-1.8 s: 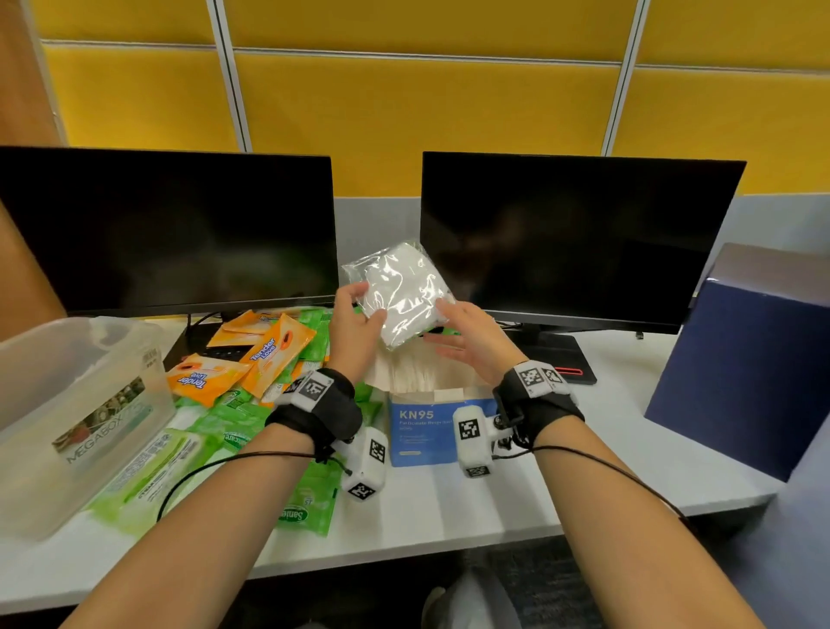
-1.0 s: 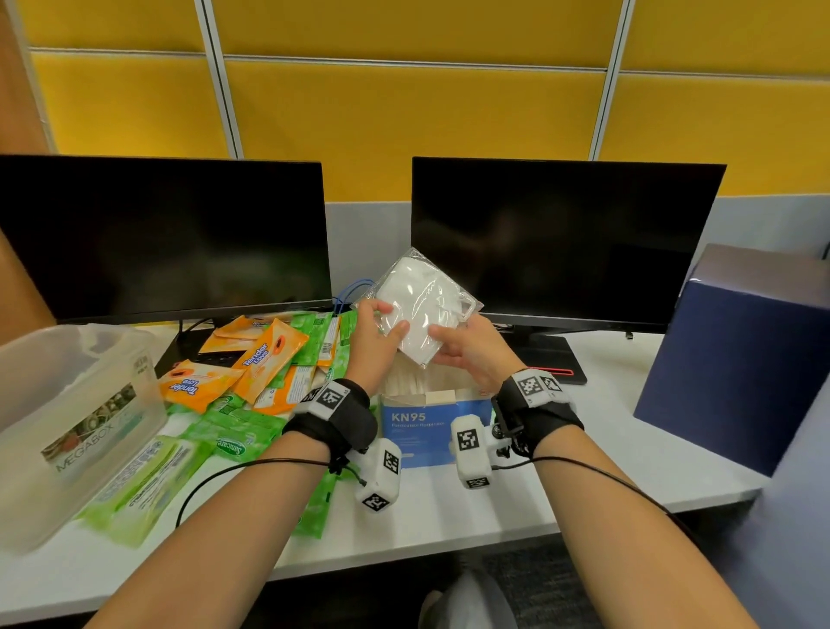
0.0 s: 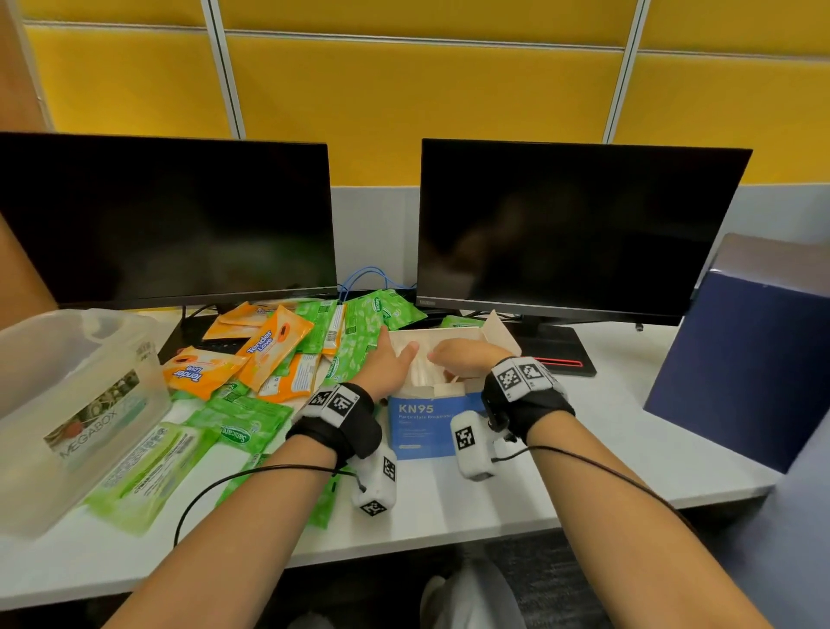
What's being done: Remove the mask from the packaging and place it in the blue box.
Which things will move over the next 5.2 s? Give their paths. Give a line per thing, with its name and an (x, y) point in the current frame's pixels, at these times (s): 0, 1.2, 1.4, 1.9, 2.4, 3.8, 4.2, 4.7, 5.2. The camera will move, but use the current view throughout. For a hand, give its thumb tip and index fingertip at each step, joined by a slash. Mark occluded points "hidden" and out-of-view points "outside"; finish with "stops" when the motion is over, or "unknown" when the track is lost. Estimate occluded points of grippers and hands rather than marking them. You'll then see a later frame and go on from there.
blue KN95 mask box: (436, 410) (489, 403) stops
white mask in clear wrapper: hidden hidden hidden hidden hidden hidden hidden (258, 297) (297, 306)
green Sanicare wipes pack: hidden (327, 347) (322, 344) (330, 339) (330, 347) (315, 315) (301, 307) (289, 337) (289, 337)
left hand: (416, 342)/(383, 326) (338, 378)/(318, 360) (335, 373)/(313, 357) (335, 381)/(321, 357) (346, 399)/(325, 357) (312, 338)/(304, 336) (307, 329)/(301, 302) (269, 309)/(269, 310) (294, 309)/(314, 314)
right hand: (429, 353)/(438, 366) (360, 360)/(377, 357) (353, 373)/(344, 368) (352, 366)/(344, 362) (354, 368)/(343, 375) (362, 347)/(358, 333) (346, 323)/(339, 311) (350, 335)/(350, 325) (345, 338)/(345, 321)

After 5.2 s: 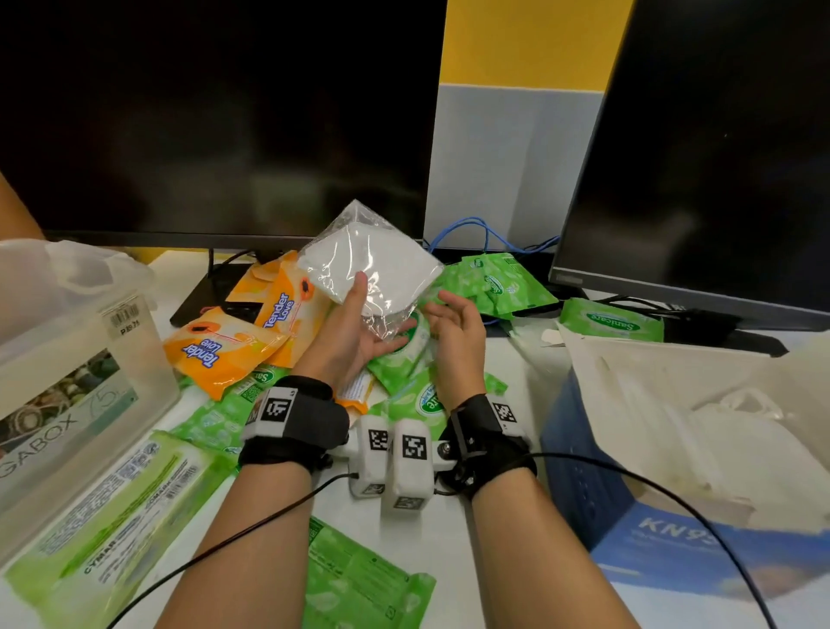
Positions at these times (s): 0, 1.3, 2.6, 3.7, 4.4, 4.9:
white mask in clear wrapper: (368, 266) (329, 257) (330, 256) (397, 268) (338, 193) (608, 147)
white mask in clear wrapper: hidden hidden hidden (440, 300) (424, 199) outside
left hand: (364, 271)/(391, 280) (326, 264)/(346, 269) (336, 267)/(351, 273) (385, 295)/(386, 281) (356, 246)/(352, 232) (611, 209)/(574, 160)
right hand: (434, 322)/(437, 295) (408, 314)/(391, 302) (432, 303)/(407, 296) (418, 313)/(418, 292) (430, 244)/(417, 207) outside

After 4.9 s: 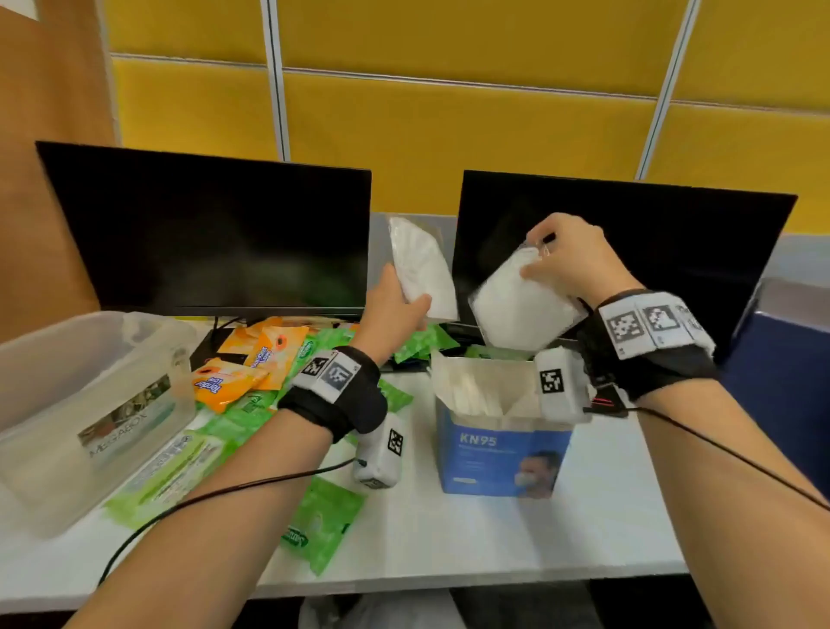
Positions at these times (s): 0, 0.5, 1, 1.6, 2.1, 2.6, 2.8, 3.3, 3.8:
blue KN95 mask box: (501, 434) (501, 434) (501, 434) (513, 446) (514, 448) (494, 449) (489, 446) (484, 446) (465, 446)
white mask in clear wrapper: (421, 268) (470, 293) (470, 315) (577, 310) (578, 321) (524, 376) (534, 396) (534, 362) hidden
white mask in clear wrapper: (523, 302) (541, 371) hidden hidden hidden hidden hidden hidden hidden
left hand: (424, 292)/(412, 273) (458, 308)/(450, 292) (450, 325)/(453, 311) (523, 374)/(552, 379) (542, 395)/(561, 401) (524, 400)/(512, 401) (506, 397)/(500, 393) (520, 404)/(498, 390) (482, 370)/(471, 358)
right hand: (525, 266)/(527, 240) (541, 328)/(542, 323) (494, 402)/(494, 402) (580, 297)/(589, 277) (580, 304)/(587, 282) (544, 387)/(536, 373) (532, 402)/(531, 390) (534, 334)/(537, 326) (498, 391)/(502, 390)

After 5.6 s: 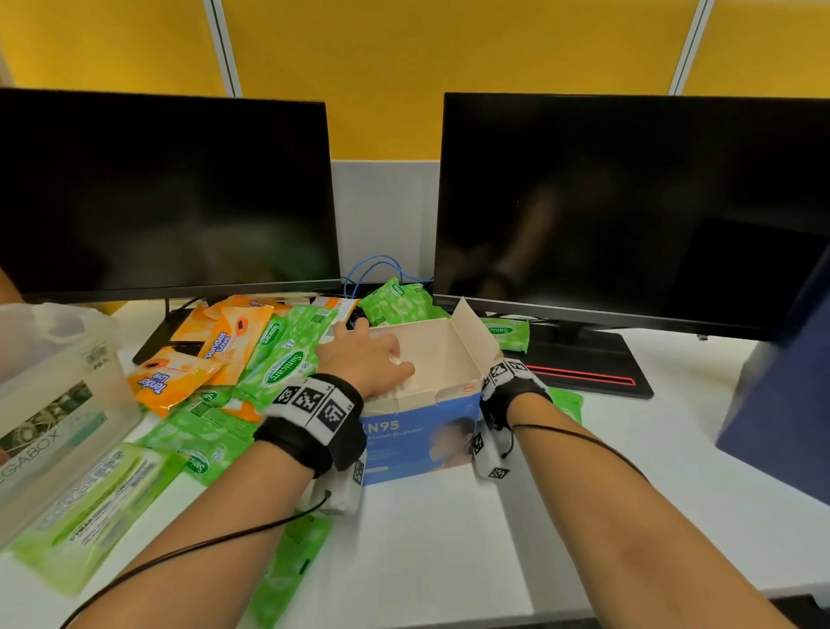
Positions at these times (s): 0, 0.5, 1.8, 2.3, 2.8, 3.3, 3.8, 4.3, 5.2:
blue KN95 mask box: (415, 412) (418, 413) (414, 418) (407, 425) (413, 418) (469, 417) (489, 386) stops
green Sanicare wipes pack: (331, 412) (331, 412) (331, 412) (331, 412) (331, 412) (331, 412) (299, 408) (321, 378) (340, 397)
green Sanicare wipes pack: (288, 564) (288, 564) (288, 564) (288, 564) (288, 564) (288, 564) (274, 550) (277, 452) (278, 451)
left hand: (409, 365)/(397, 352) (407, 370)/(399, 357) (375, 333)/(380, 320) (378, 367)/(374, 365) (356, 359)/(333, 324) (367, 361)/(362, 347) (253, 540)/(258, 457) (290, 432)/(225, 379) unknown
right hand: (486, 384)/(486, 367) (483, 322)/(481, 333) (473, 279)/(481, 274) (421, 374)/(436, 359) (439, 338)/(433, 310) (410, 417)/(405, 348) (307, 414)/(299, 384) (308, 422)/(322, 402) (283, 317)/(284, 321)

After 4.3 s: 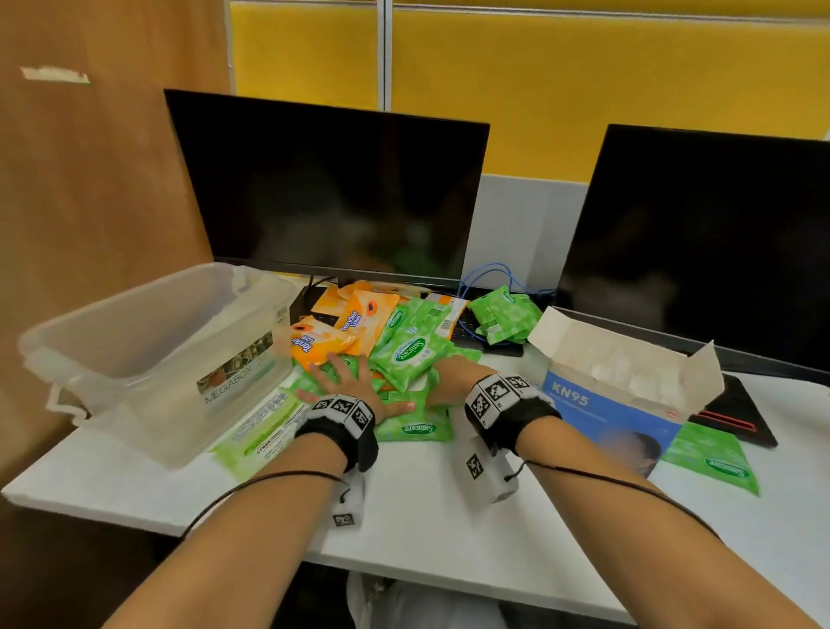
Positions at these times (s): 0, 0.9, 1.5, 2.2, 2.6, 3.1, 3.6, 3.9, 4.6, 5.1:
blue KN95 mask box: (616, 402) (616, 402) (616, 402) (616, 402) (591, 414) (591, 427) (585, 428) (594, 427) (539, 416) (539, 419)
white mask in clear wrapper: hidden hidden hidden (616, 310) (622, 333) (586, 341) hidden hidden hidden hidden
green Sanicare wipes pack: (447, 363) (456, 384) (456, 384) hidden hidden hidden hidden hidden hidden hidden
green Sanicare wipes pack: (412, 418) (410, 418) (409, 418) (446, 428) stops
green Sanicare wipes pack: (712, 457) (712, 457) (712, 457) (712, 457) (712, 457) (712, 457) (712, 457) (712, 457) (690, 444) (675, 436)
right hand: (432, 399)/(441, 385) (402, 306)/(399, 309) (443, 330)/(456, 328) (649, 291)/(653, 278) (651, 318)/(665, 287) (610, 340)/(610, 298) (556, 375)/(584, 393) (642, 353)/(642, 358) (605, 349)/(577, 325) (647, 437)/(673, 439)

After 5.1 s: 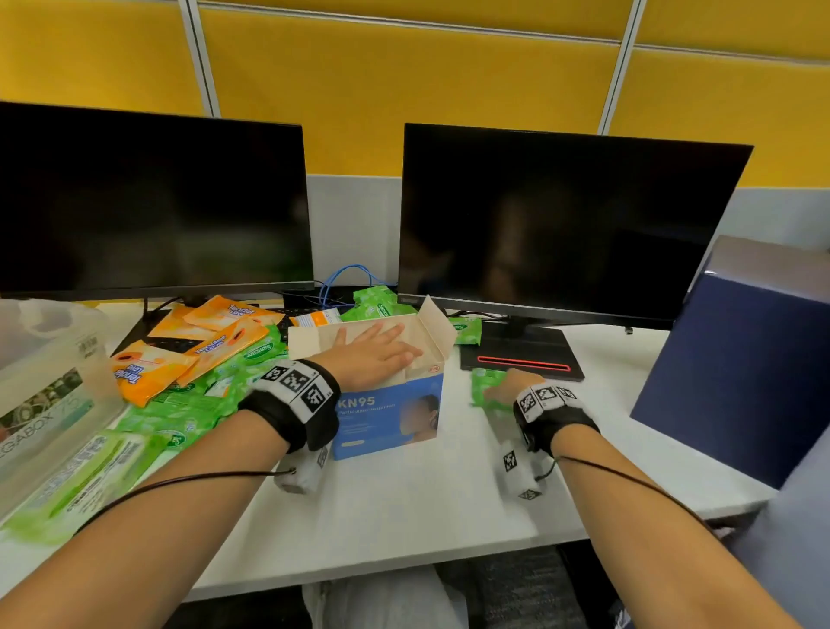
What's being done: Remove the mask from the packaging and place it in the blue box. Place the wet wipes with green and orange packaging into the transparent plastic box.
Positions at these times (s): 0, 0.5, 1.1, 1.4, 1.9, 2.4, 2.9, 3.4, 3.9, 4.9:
blue KN95 mask box: (386, 399) (374, 398) (371, 410) (369, 413) (370, 415) (375, 404) stops
green Sanicare wipes pack: (492, 388) (453, 392) stops
left hand: (411, 354)/(421, 350) (286, 332)/(287, 332) (323, 334)/(335, 318) (307, 301)/(331, 301) (342, 357)/(348, 352) (347, 358)/(358, 350) (375, 367)/(376, 352) (366, 362)/(376, 356) (341, 362)/(364, 363) (329, 356)/(349, 361)
right hand: (482, 394)/(506, 391) (417, 305)/(411, 308) (405, 333)/(425, 301) (411, 336)/(408, 290) (410, 366)/(400, 347) (411, 357)/(411, 345) (406, 364)/(408, 357) (404, 393)/(392, 369) (451, 355)/(444, 345) (392, 390)/(388, 372)

